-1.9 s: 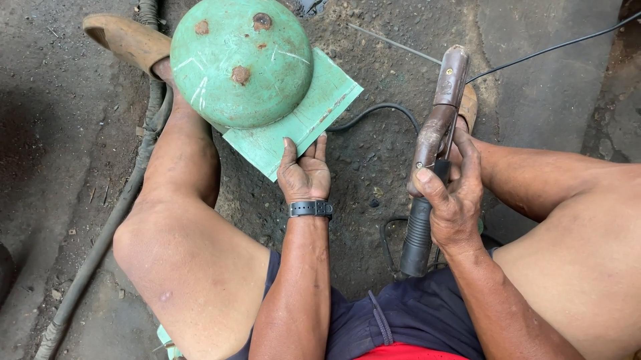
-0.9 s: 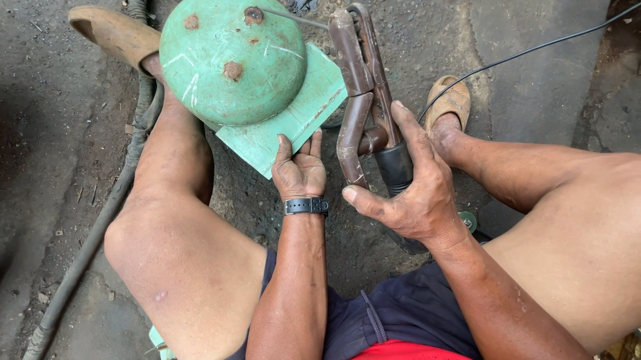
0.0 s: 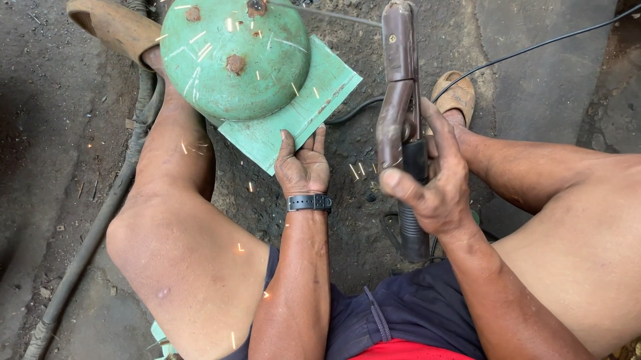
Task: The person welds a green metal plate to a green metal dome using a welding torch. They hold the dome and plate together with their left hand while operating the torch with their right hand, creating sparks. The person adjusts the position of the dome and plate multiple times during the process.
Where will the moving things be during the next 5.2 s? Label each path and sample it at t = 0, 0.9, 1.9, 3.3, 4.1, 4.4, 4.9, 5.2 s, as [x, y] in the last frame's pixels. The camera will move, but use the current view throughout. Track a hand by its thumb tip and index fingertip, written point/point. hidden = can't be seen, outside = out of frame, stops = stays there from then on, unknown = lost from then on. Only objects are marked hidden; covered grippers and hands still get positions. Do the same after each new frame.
welding electrode holder: [404, 128] [389, 133] [411, 136] [398, 141] [406, 138] [400, 140] [401, 124] [390, 124]
right hand: [387, 176]/[425, 102] [372, 184]/[410, 110] [431, 151]/[421, 109] [406, 153]/[409, 106] [417, 150]/[417, 108] [408, 154]/[412, 106] [388, 174]/[420, 102] [368, 192]/[418, 108]

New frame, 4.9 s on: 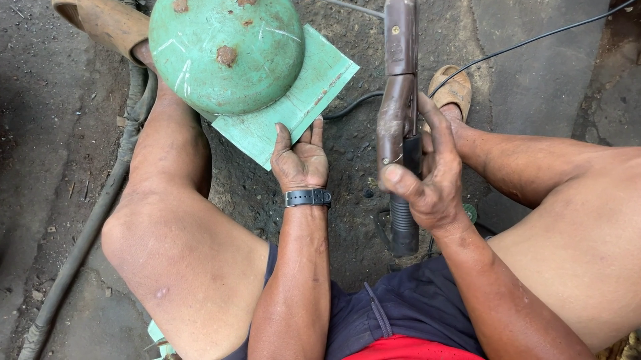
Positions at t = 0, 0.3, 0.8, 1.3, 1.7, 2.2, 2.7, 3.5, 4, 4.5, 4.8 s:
welding electrode holder: [401, 120] [390, 120] [377, 125] [427, 102] [473, 104] [437, 105] [426, 116] [426, 114] [433, 119] [421, 111] [392, 97]
right hand: [388, 171]/[419, 97] [368, 189]/[418, 103] [353, 193]/[404, 105] [397, 160]/[453, 82] [436, 153]/[489, 87] [406, 157]/[455, 85] [397, 172]/[446, 95] [401, 167]/[441, 94] [406, 173]/[448, 96] [439, 88]/[425, 103] [413, 78]/[389, 92]

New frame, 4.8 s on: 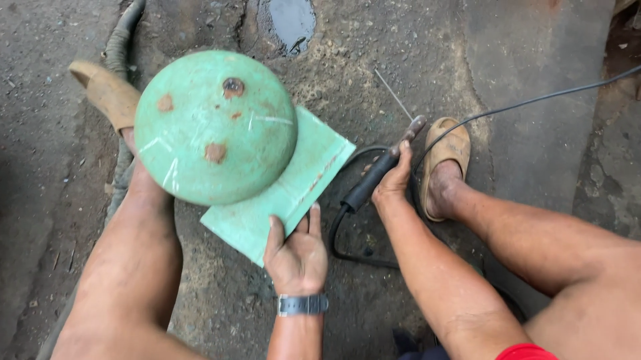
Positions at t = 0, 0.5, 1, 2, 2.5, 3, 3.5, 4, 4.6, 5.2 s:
green metal plate: [288, 190] [291, 187] [291, 189] [297, 175] [281, 177] [270, 177] [279, 177] stops
green domed metal tank: [216, 127] [216, 127] [216, 127] [206, 158] [193, 189] [183, 207] stops
welding electrode holder: [387, 162] [375, 151] stops
left hand: [271, 218]/[276, 200] [273, 216]/[275, 201] [277, 216]/[286, 203] [156, 141]/[131, 134] [158, 195]/[127, 205] [216, 231]/[196, 209] [325, 279]/[332, 275] [267, 255]/[265, 255] [268, 256]/[266, 255] [262, 267]/[254, 259]
right hand: [408, 142]/[384, 154] [371, 159]/[375, 162] [312, 178]/[310, 173] [303, 151]/[292, 153] [269, 155]/[267, 150] [266, 161]/[258, 156] [269, 162]/[264, 155] [276, 160]/[269, 151] [280, 166]/[273, 161] [275, 159]/[270, 151]

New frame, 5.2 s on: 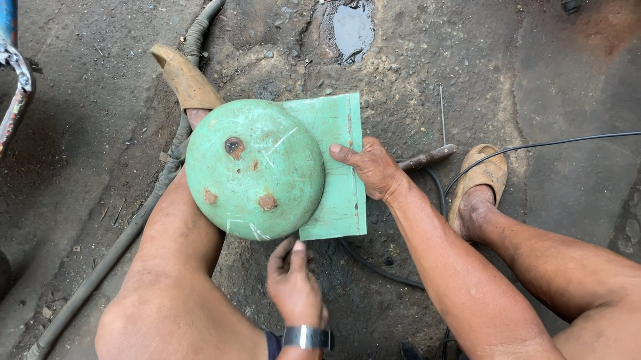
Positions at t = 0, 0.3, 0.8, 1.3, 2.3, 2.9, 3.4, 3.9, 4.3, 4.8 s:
green metal plate: [333, 167] [330, 170] [331, 169] [343, 146] [359, 139] [359, 137] [353, 136] [360, 136] stops
green domed metal tank: [254, 169] [251, 171] [255, 170] [268, 137] [279, 129] stops
welding electrode holder: [414, 163] [414, 163] [414, 163] [414, 163] [414, 163] [414, 163] [414, 163] [421, 165] [582, 122] [548, 177]
left hand: [301, 248]/[292, 240] [278, 203]/[236, 179] [284, 209]/[245, 184] [299, 172]/[271, 136] [354, 200]/[350, 205] [353, 180]/[349, 171] [347, 186]/[336, 171] [355, 185]/[341, 170] stops
right hand: [332, 150]/[325, 143] [328, 153]/[321, 150] [331, 153]/[324, 149] [345, 121]/[337, 118] [356, 111]/[351, 115] [422, 177]/[416, 185] [385, 171]/[389, 181] [402, 165]/[398, 169] [523, 139]/[543, 140] [550, 227]/[589, 189]

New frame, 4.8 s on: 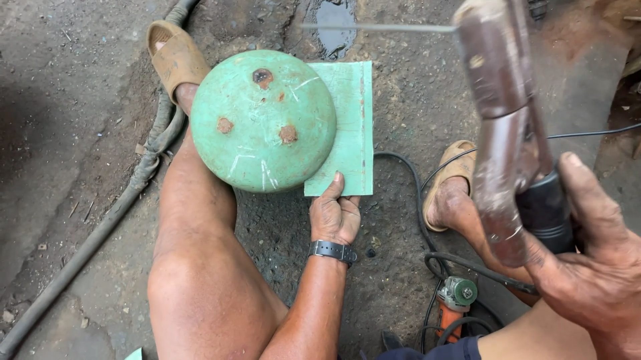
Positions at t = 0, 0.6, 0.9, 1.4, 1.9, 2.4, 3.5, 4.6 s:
green metal plate: [347, 128] [347, 133] [348, 130] [345, 135] [338, 125] [339, 125] [325, 130] [296, 165]
welding electrode holder: [521, 160] [441, 161] [445, 160] [459, 161] outside [633, 301] outside [444, 183]
left hand: [340, 175]/[325, 163] [342, 176]/[325, 165] [342, 176]/[327, 164] [337, 178]/[327, 167] [325, 167]/[321, 156] [328, 165]/[325, 154] [310, 175]/[302, 160] [279, 201]/[276, 190]
right hand: [521, 211]/[555, 173] [468, 227]/[499, 161] [469, 224]/[504, 160] [473, 230]/[501, 157] [500, 225]/[598, 156] [499, 292]/[634, 218] [573, 308]/[574, 254] [412, 182]/[426, 185]

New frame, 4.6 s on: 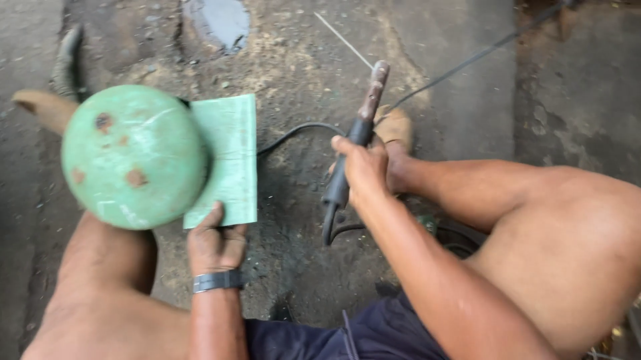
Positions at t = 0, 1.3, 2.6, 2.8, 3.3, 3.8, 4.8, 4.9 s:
green metal plate: [224, 162] [90, 40] [130, 66] [109, 59] [93, 67] [162, 86] [151, 96] [150, 99]
welding electrode holder: [361, 130] [341, 89] [341, 89] [341, 89] [341, 89] [341, 89] [362, 89] [369, 83]
left hand: [218, 201]/[216, 192] [55, 69]/[23, 53] [107, 100]/[68, 82] [86, 88]/[47, 69] [62, 93]/[22, 74] [141, 130]/[108, 115] [112, 143]/[86, 129] [109, 149]/[81, 137]
right hand: [334, 139]/[354, 137] [277, 170]/[267, 146] [285, 201]/[267, 185] [286, 187]/[271, 176] [278, 162]/[264, 154] [281, 167]/[275, 149] [344, 117]/[338, 132] [358, 104]/[346, 121]

